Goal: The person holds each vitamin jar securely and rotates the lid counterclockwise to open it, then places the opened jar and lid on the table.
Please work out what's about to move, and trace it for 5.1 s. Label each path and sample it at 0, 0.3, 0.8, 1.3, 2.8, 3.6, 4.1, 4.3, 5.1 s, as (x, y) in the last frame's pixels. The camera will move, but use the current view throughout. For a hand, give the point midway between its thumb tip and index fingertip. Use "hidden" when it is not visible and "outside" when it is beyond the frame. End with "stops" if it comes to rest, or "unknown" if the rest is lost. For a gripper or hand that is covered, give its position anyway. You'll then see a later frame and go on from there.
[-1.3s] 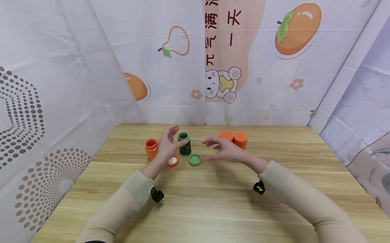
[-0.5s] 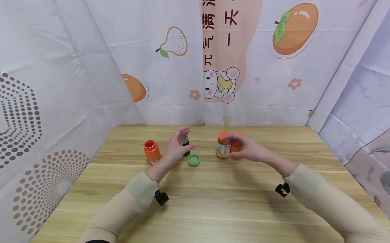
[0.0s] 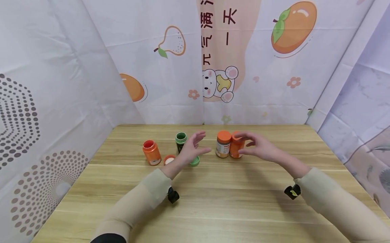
gray vitamin jar with white label: (223, 149) (223, 149) (223, 149) (223, 149) (211, 145) (198, 145) (197, 149) (198, 150) (200, 152)
orange lid with white liner: (224, 136) (224, 136) (224, 136) (224, 136) (215, 132) (206, 135) (207, 140) (209, 142) (212, 145)
left hand: (207, 140) (213, 141) (219, 142) (222, 143) (213, 140) (202, 142) (203, 148) (204, 150) (204, 152)

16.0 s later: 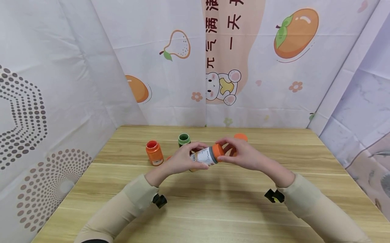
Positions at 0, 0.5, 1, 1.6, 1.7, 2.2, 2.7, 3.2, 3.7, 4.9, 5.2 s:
gray vitamin jar with white label: (204, 157) (204, 157) (203, 157) (203, 157) (204, 157) (204, 158) (204, 157) (204, 153) (205, 150) (208, 143) (210, 142)
orange lid with white liner: (218, 152) (218, 152) (218, 152) (219, 152) (218, 152) (219, 151) (221, 149) (228, 147) (230, 148) (226, 157) (226, 159)
left hand: (208, 158) (207, 158) (207, 158) (207, 158) (207, 158) (207, 159) (206, 157) (205, 154) (206, 151) (208, 142) (209, 140)
right hand: (216, 154) (217, 155) (216, 155) (216, 153) (215, 151) (216, 154) (219, 151) (226, 148) (228, 149) (224, 157) (224, 159)

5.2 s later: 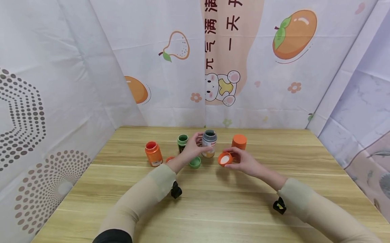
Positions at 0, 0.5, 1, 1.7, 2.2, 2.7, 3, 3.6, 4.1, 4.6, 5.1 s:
orange lid with white liner: (225, 159) (224, 161) (223, 164) (221, 169) stops
left hand: (208, 141) (211, 142) (210, 143) (210, 145) (210, 145) (210, 144) (209, 144) (209, 144) (217, 145) (228, 145) (235, 144)
right hand: (223, 160) (223, 162) (221, 166) (219, 170) (219, 171) (219, 169) (221, 166) (236, 164) (245, 157) (253, 152) (260, 150)

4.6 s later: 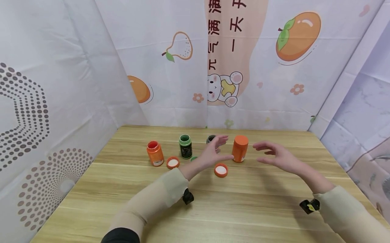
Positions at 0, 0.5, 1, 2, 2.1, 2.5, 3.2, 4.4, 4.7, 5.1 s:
orange vitamin jar with orange lid: (239, 148) (239, 148) (239, 148) (240, 148) (240, 147) (240, 146) (230, 145) (218, 150) stops
left hand: (230, 146) (237, 145) (240, 142) (241, 148) (241, 148) (240, 146) (231, 145) (221, 150) (221, 151) (220, 153)
right hand: (255, 153) (262, 151) (267, 150) (273, 149) (272, 148) (268, 142) (253, 131) (226, 143) (226, 145) (226, 146)

